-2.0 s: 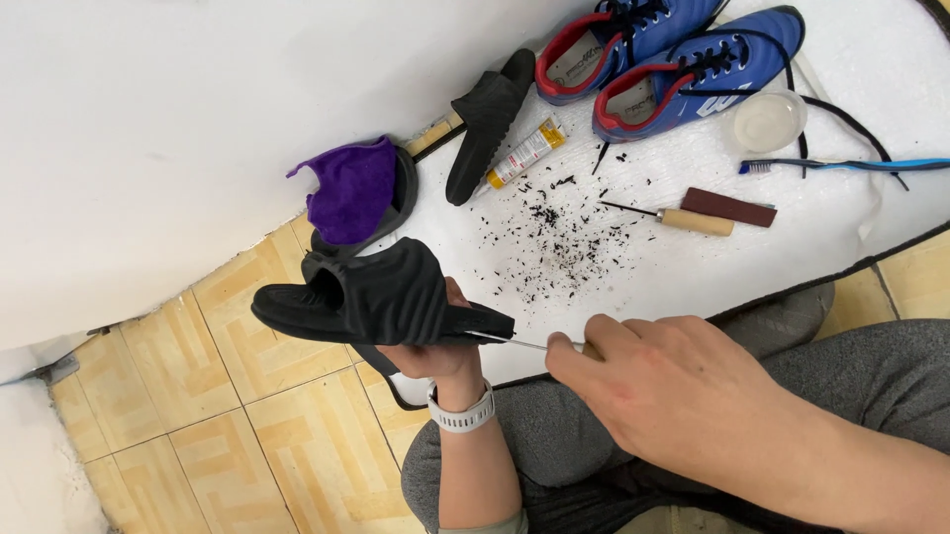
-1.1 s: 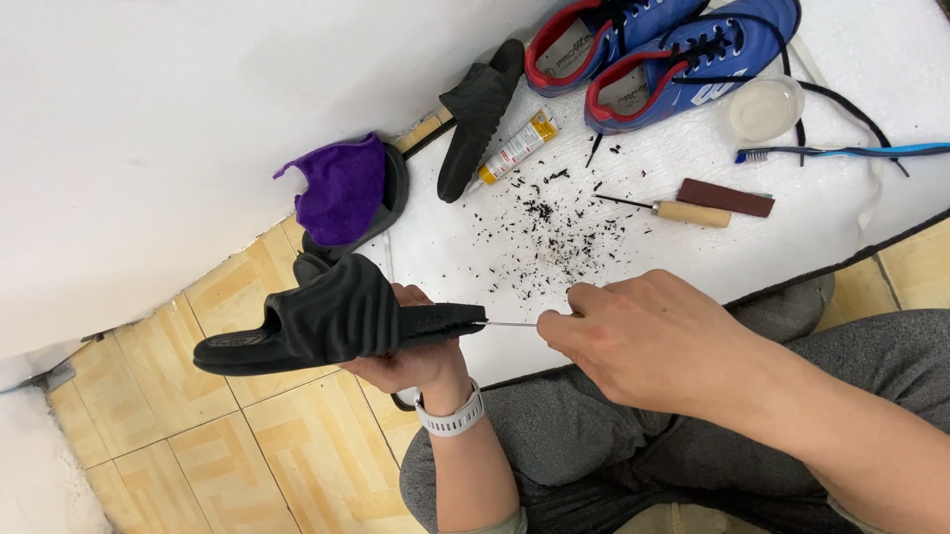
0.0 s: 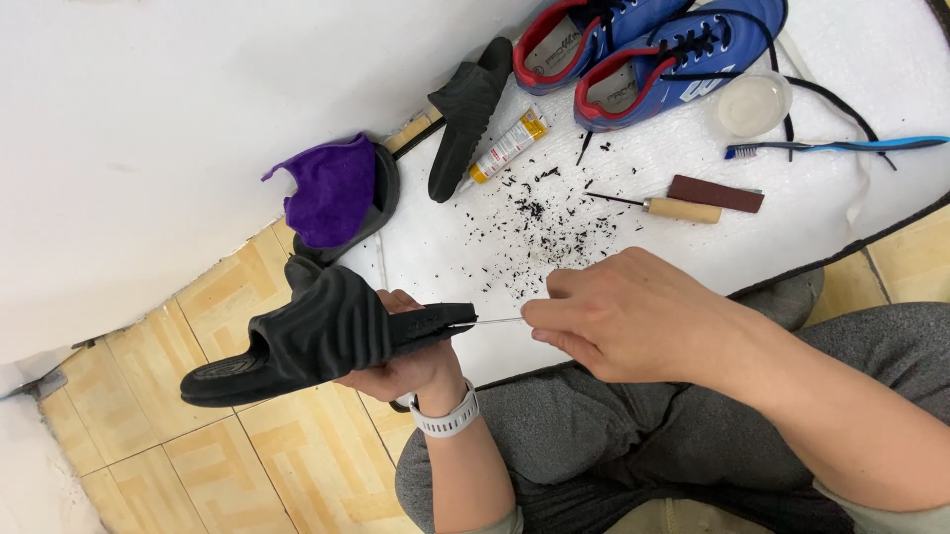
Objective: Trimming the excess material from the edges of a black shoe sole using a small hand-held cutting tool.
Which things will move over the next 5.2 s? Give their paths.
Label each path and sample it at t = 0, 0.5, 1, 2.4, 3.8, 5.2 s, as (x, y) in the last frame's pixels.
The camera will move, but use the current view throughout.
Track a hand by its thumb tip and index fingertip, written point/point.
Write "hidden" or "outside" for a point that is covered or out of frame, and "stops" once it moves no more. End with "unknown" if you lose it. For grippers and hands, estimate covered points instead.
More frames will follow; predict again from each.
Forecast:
black ribbed slide sandal: (328, 338) (314, 342) (308, 353) (345, 322) (387, 286) (454, 263)
wooden-handled tool with thin silver shaft: (549, 316) (547, 306) (542, 305) (496, 333) (528, 327) (538, 311)
left hand: (342, 356)/(370, 328) (318, 376)/(363, 337) (315, 389)/(359, 349) (336, 361)/(377, 322) (385, 298)/(426, 299) (434, 280)/(485, 272)
right hand: (543, 335)/(561, 327) (544, 312)/(567, 324) (538, 310)/(565, 319) (529, 332)/(455, 327) (485, 323)/(474, 312) (490, 309)/(512, 305)

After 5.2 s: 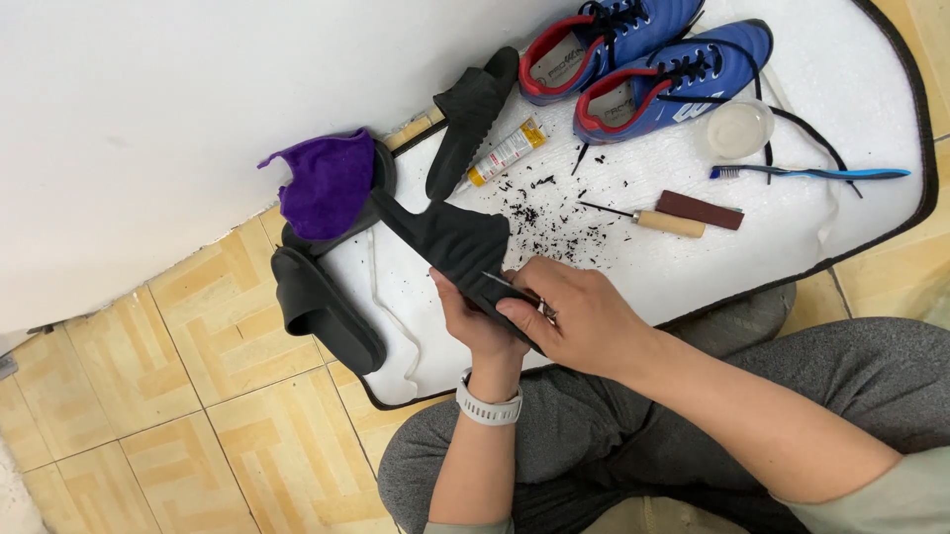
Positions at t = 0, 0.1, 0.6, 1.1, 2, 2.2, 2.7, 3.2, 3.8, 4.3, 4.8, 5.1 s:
black ribbed slide sandal: (460, 255) (450, 253) (489, 210) (489, 218) (428, 238) (443, 236) (422, 240) (410, 230) (427, 227) (435, 226) (430, 224) (427, 225)
wooden-handled tool with thin silver shaft: (542, 306) (544, 313) (560, 298) (546, 295) (546, 302) (552, 303) (564, 304) (576, 230) (523, 309) (530, 325) (525, 329) (522, 326)
left hand: (437, 272)/(489, 266) (432, 267)/(479, 265) (534, 283)/(517, 229) (540, 301)/(541, 264) (494, 287)/(480, 245) (493, 283)/(486, 244) (488, 274)/(462, 249) (447, 267)/(444, 239) (415, 285)/(481, 235) (424, 275)/(466, 236) (431, 277)/(452, 241) (427, 278)/(450, 244)
right hand: (496, 301)/(516, 299) (508, 310)/(507, 293) (536, 300)/(521, 265) (550, 292)/(525, 233) (520, 308)/(513, 280) (542, 271)/(532, 274) (537, 275)/(533, 274) (558, 233)/(577, 256) (524, 307)/(497, 294) (527, 326)/(496, 302) (531, 329)/(489, 289) (532, 326)/(493, 280)

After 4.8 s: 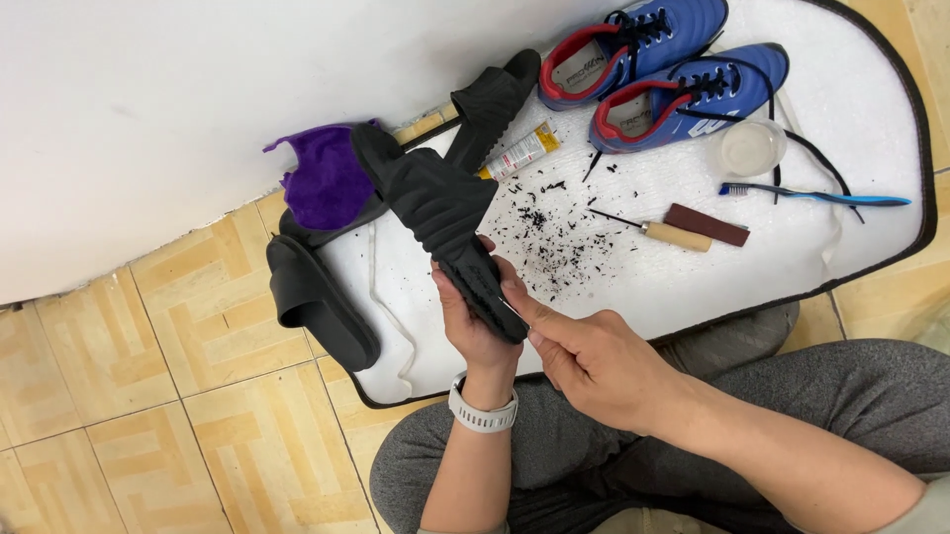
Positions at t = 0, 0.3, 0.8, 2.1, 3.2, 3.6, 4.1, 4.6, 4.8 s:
black ribbed slide sandal: (444, 223) (440, 224) (440, 223) (449, 242) (458, 246) (464, 246) (477, 242) (445, 244) (447, 247)
wooden-handled tool with thin silver shaft: (540, 334) (537, 330) (538, 328) (562, 328) (546, 334) (554, 320) (561, 297) (654, 256) (655, 247)
left hand: (441, 276)/(464, 241) (438, 277)/(462, 245) (443, 281)/(468, 248) (466, 283)/(474, 244) (470, 288)/(488, 203) (481, 288)/(484, 209) (471, 291)/(476, 242) (450, 256)/(483, 216) (451, 256)/(484, 218)
right hand: (545, 334)/(505, 291) (547, 331)/(509, 283) (536, 337)/(515, 268) (559, 322)/(516, 280) (540, 326)/(520, 285) (545, 327)/(530, 265) (589, 312)/(547, 292) (611, 239)/(610, 244) (621, 221)/(626, 212)

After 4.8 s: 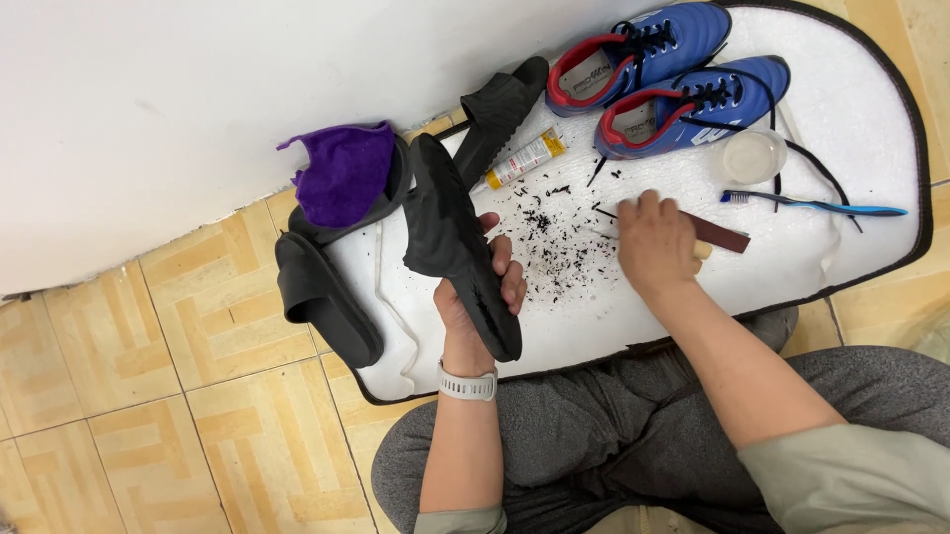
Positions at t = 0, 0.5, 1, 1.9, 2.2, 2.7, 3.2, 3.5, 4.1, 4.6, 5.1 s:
black ribbed slide sandal: (456, 245) (456, 248) (445, 250) (447, 256) (458, 256) (469, 253) (450, 253) (426, 257) stops
wooden-handled tool with thin silver shaft: (659, 252) (655, 243) (651, 231) stops
pale wooden-handled tool with black shaft: (662, 236) (605, 198) (553, 317) (549, 332) (553, 335) (558, 335) (559, 327) (543, 322) (553, 315) (554, 318) (563, 323)
left hand: (460, 254)/(493, 217) (463, 259)/(487, 216) (462, 262)/(473, 222) (465, 268)/(470, 231) (479, 271)/(484, 238) (488, 271)/(505, 273) (461, 268)/(489, 266) (441, 271)/(452, 236) (446, 268)/(455, 239) (439, 281)/(449, 243) (446, 276)/(454, 241)
right hand: (625, 226)/(630, 217) (602, 204)/(596, 206) (552, 323)/(558, 325) (555, 342)/(517, 292) (563, 336)/(523, 284) (571, 330)/(527, 280) (543, 335)/(536, 269) (539, 331)/(549, 342) (551, 300)/(561, 317) (550, 326)/(563, 324) (545, 336)/(583, 332)

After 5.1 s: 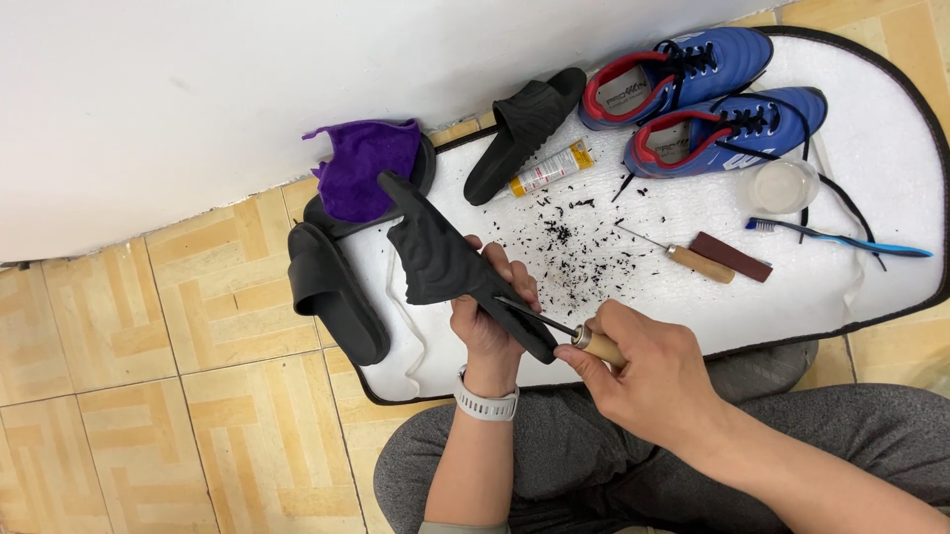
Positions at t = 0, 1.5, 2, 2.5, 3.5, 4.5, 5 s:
black ribbed slide sandal: (454, 266) (436, 272) (453, 274) (445, 269) (449, 274) (434, 262) (428, 262)
pale wooden-handled tool with black shaft: (586, 340) (568, 381) (569, 369) (563, 377) (568, 367) (558, 343) (552, 344)
left hand: (471, 282)/(480, 247) (454, 282)/(463, 253) (464, 291)/(478, 257) (458, 283)/(474, 251) (468, 282)/(478, 255) (445, 269)/(458, 247) (442, 275)/(456, 250)
right hand: (567, 351)/(607, 351) (559, 392)/(569, 379) (555, 377)/(567, 371) (551, 384)/(564, 381) (553, 377)/(562, 370) (578, 338)/(564, 385) (559, 363)/(577, 338)

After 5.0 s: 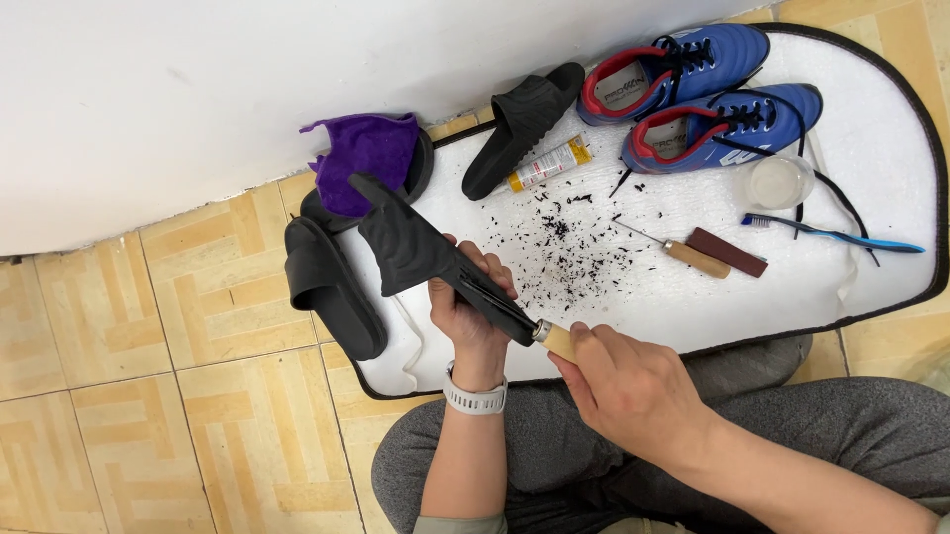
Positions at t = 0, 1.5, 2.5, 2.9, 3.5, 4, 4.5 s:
black ribbed slide sandal: (427, 255) (470, 219) (474, 245) (455, 247) (470, 258) (462, 269) (473, 266)
pale wooden-handled tool with black shaft: (552, 337) (591, 260) (580, 334) (590, 351) (587, 338) (584, 356) (590, 347)
left hand: (442, 268)/(456, 244) (489, 226)/(461, 211) (476, 241)/(497, 231) (469, 258)/(483, 230) (484, 268)/(498, 268) (472, 276)/(492, 273) (480, 271)/(501, 282)
right hand: (559, 356)/(576, 331) (594, 261)/(604, 275) (574, 333)/(559, 318) (583, 359)/(600, 353) (600, 352)/(597, 368) (591, 372)/(593, 383) (599, 358)/(596, 369)

